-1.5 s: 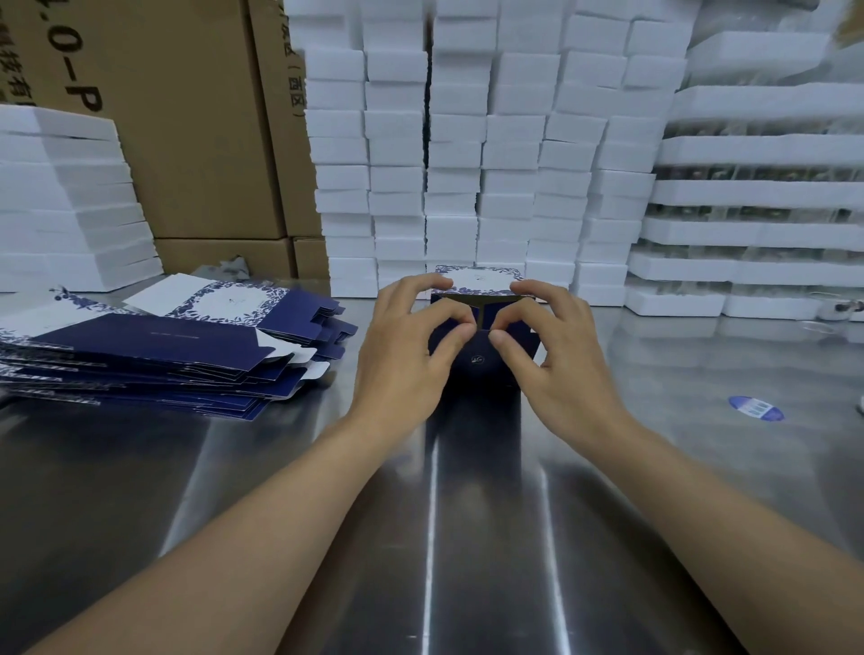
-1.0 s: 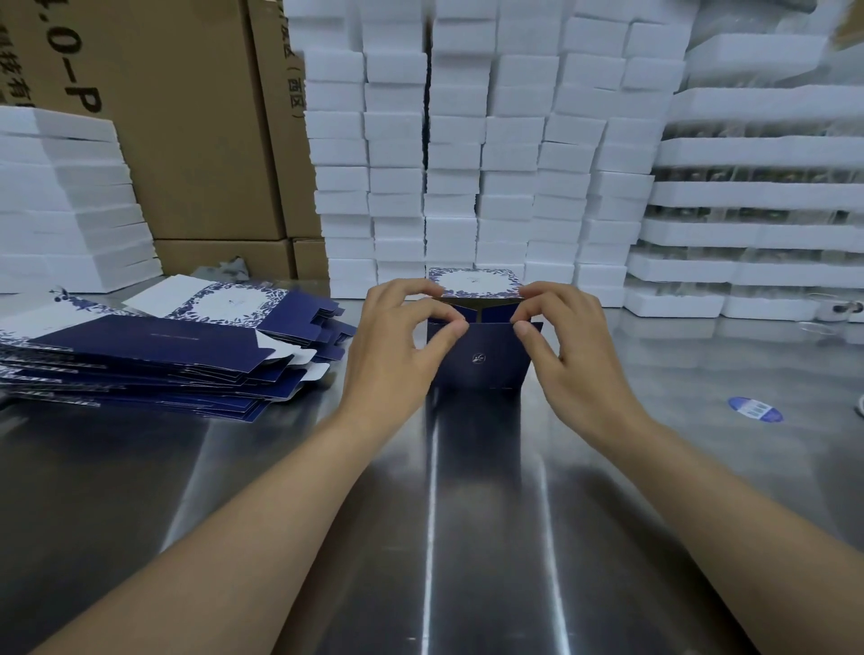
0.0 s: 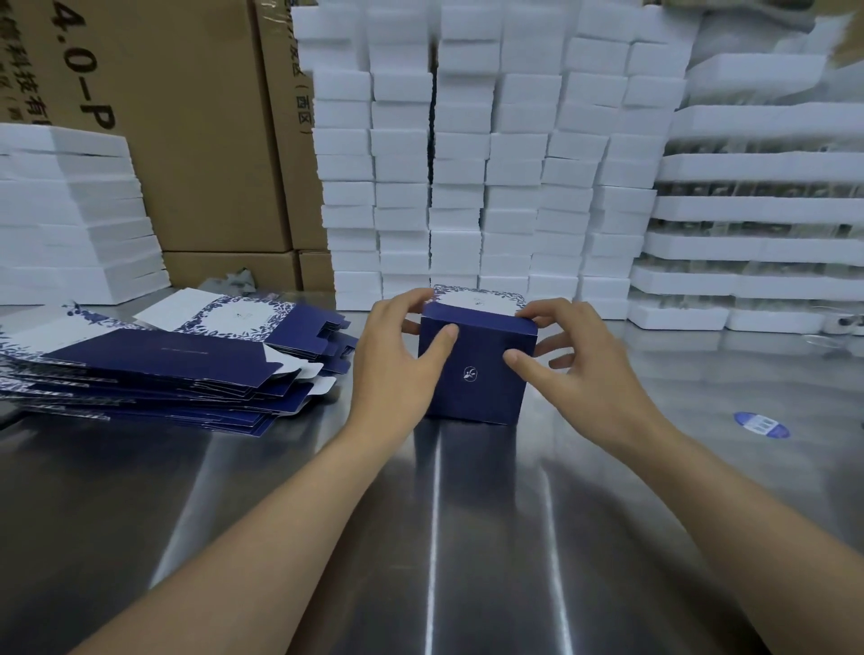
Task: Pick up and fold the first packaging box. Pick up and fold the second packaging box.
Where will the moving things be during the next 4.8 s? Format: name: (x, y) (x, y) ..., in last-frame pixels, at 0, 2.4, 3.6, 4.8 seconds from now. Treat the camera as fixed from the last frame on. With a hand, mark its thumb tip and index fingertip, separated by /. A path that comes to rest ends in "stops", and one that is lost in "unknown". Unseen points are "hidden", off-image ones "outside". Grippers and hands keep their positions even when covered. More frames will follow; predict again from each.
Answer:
navy floral packaging box: (474, 355) (630, 297) stops
navy floral packaging box: (151, 352) (151, 352) hidden (450, 292)

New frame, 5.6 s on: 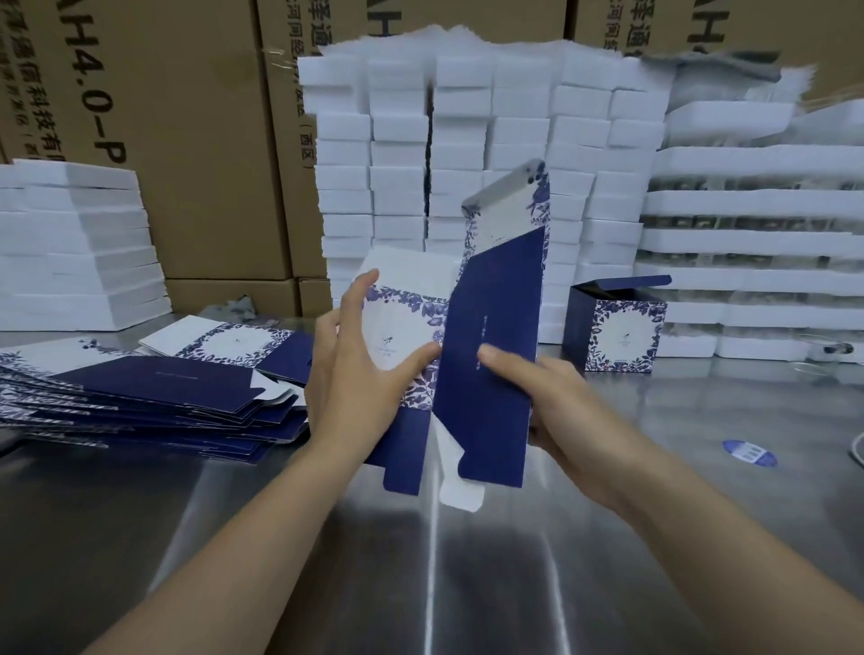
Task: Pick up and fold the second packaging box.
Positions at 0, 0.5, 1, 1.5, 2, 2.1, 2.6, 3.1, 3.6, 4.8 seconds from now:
navy floral packaging box: (448, 344) (484, 328) (480, 337) (485, 335) (463, 371) (461, 372) (465, 393) (467, 351) (446, 388) (479, 363)
left hand: (440, 343)/(378, 269) (423, 323)/(425, 320) (395, 324)/(408, 328) (389, 323)/(414, 346) (351, 323)/(364, 329) (356, 334)/(365, 346) (385, 329)/(401, 348) (385, 333)/(399, 352) (333, 335)/(342, 342) (398, 350)/(425, 284)
right hand: (478, 352)/(458, 359) (516, 343)/(522, 374) (552, 313)/(521, 326) (571, 329)/(547, 334) (547, 338)/(523, 358) (546, 342)/(522, 365) (564, 333)/(534, 352) (566, 322)/(534, 346) (537, 338)/(521, 375) (563, 369)/(534, 304)

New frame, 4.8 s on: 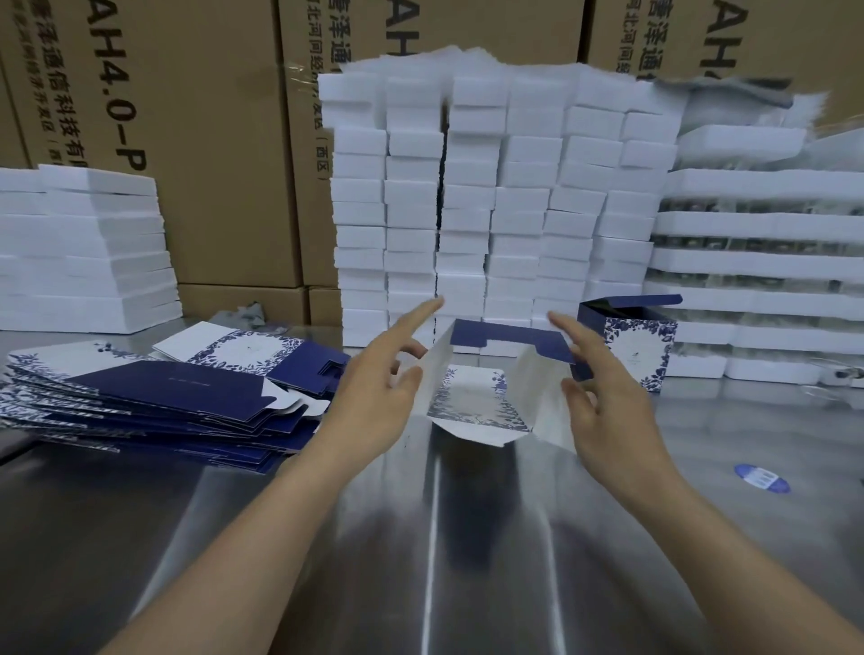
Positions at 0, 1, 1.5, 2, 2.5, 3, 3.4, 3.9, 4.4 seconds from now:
navy floral packaging box: (491, 380) (499, 379) (512, 335) (513, 337) (501, 338) (499, 337) (506, 334) (477, 335) (494, 326)
left hand: (410, 364)/(440, 300) (421, 313)/(434, 292) (485, 378)/(511, 400) (484, 395)/(516, 434) (469, 400)/(477, 421) (460, 402)/(472, 425) (452, 391)/(465, 416) (473, 395)/(469, 425) (452, 374)/(451, 412)
right hand: (574, 388)/(547, 323) (555, 383)/(567, 425) (507, 377)/(502, 403) (485, 394)/(483, 429) (514, 406)/(514, 429) (530, 408)/(546, 420) (536, 405)/(538, 413) (503, 398)/(520, 422) (569, 334)/(541, 401)

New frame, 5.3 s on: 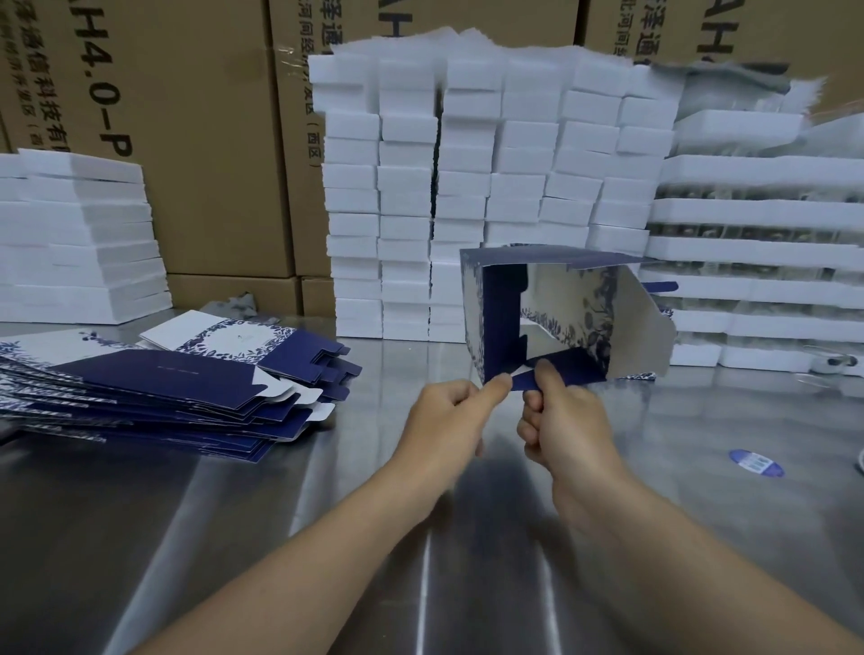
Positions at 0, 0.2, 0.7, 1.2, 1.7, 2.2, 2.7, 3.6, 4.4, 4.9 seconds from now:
navy floral packaging box: (556, 315) (552, 313) (550, 301) (533, 310) (525, 299) (499, 311) (497, 305) (478, 385) (464, 315) (495, 297)
left hand: (506, 375)/(483, 418) (507, 375)/(503, 409) (492, 379)/(487, 405) (492, 377)/(488, 404) (480, 375)/(467, 404) (489, 370)/(472, 408) (492, 364)/(471, 370) (450, 345)/(428, 353) (464, 354)/(473, 368) (494, 350)/(500, 381)
right hand: (536, 369)/(537, 405) (534, 361)/(532, 402) (511, 363)/(514, 400) (490, 386)/(489, 409) (511, 380)/(511, 404) (527, 376)/(534, 397) (537, 371)/(549, 398) (517, 342)/(551, 395) (490, 364)/(476, 392) (503, 357)/(497, 385)

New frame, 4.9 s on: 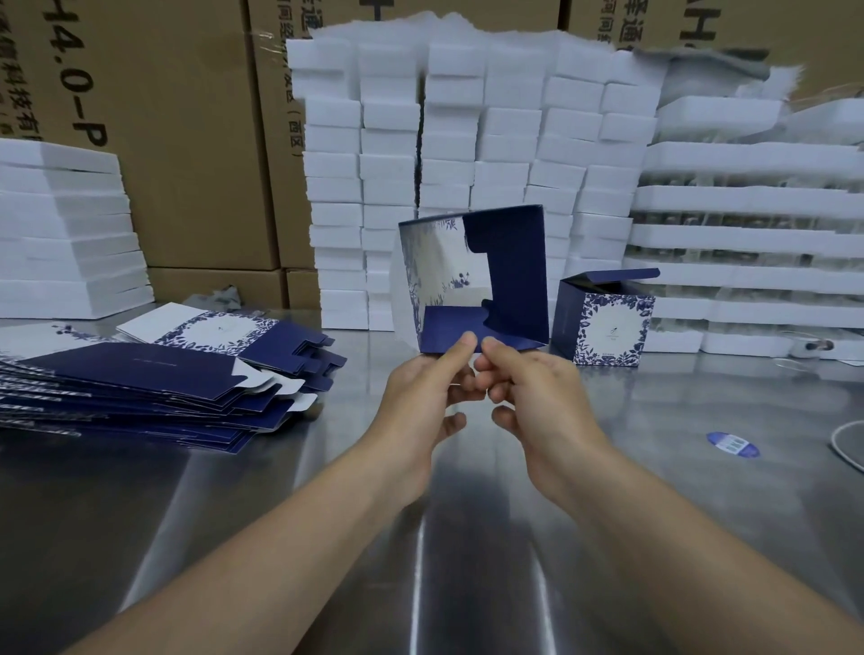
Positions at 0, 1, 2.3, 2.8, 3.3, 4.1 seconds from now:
navy floral packaging box: (473, 282) (458, 280) (435, 279) (443, 286) (477, 368) (464, 388)
left hand: (473, 336)/(480, 366) (435, 343)/(427, 377) (452, 336)/(431, 384) (433, 337)/(426, 377) (376, 306)/(390, 293) (449, 357)/(424, 344)
right hand: (481, 343)/(475, 371) (490, 338)/(490, 376) (476, 347)/(480, 382) (489, 348)/(487, 380) (540, 329)/(578, 368) (503, 369)/(541, 398)

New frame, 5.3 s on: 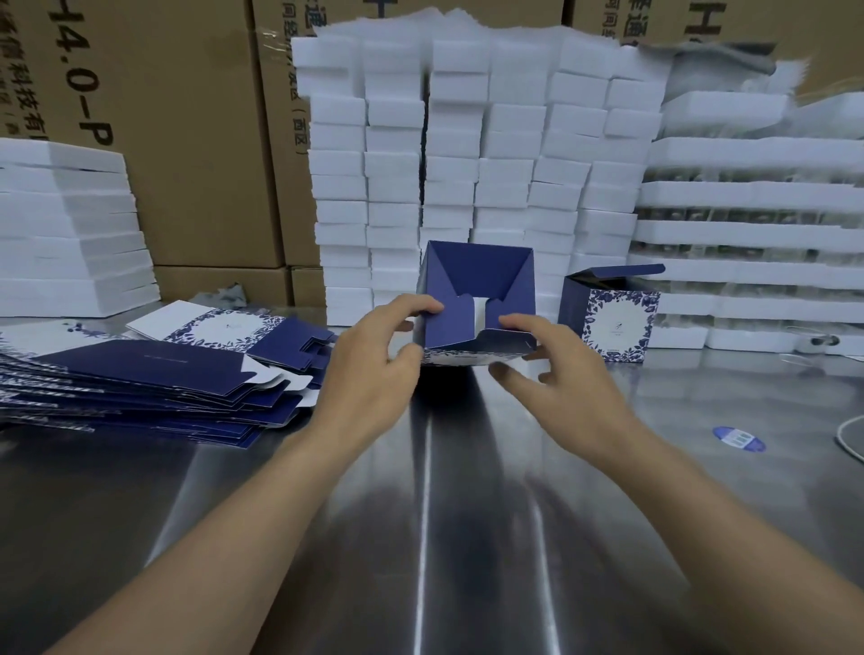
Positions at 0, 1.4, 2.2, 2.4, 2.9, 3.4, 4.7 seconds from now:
navy floral packaging box: (475, 305) (488, 307) (456, 284) (446, 281) (473, 281) (503, 266) (471, 290)
left hand: (405, 348)/(443, 307) (461, 343)/(418, 285) (424, 347)/(461, 350) (423, 341)/(458, 346) (426, 344)/(433, 357) (473, 344)/(480, 382) (431, 353)/(426, 372)
right hand: (498, 366)/(499, 319) (483, 350)/(462, 375) (492, 346)/(484, 377) (497, 352)/(491, 379) (489, 349)/(481, 379) (476, 354)/(475, 384) (511, 356)/(501, 370)

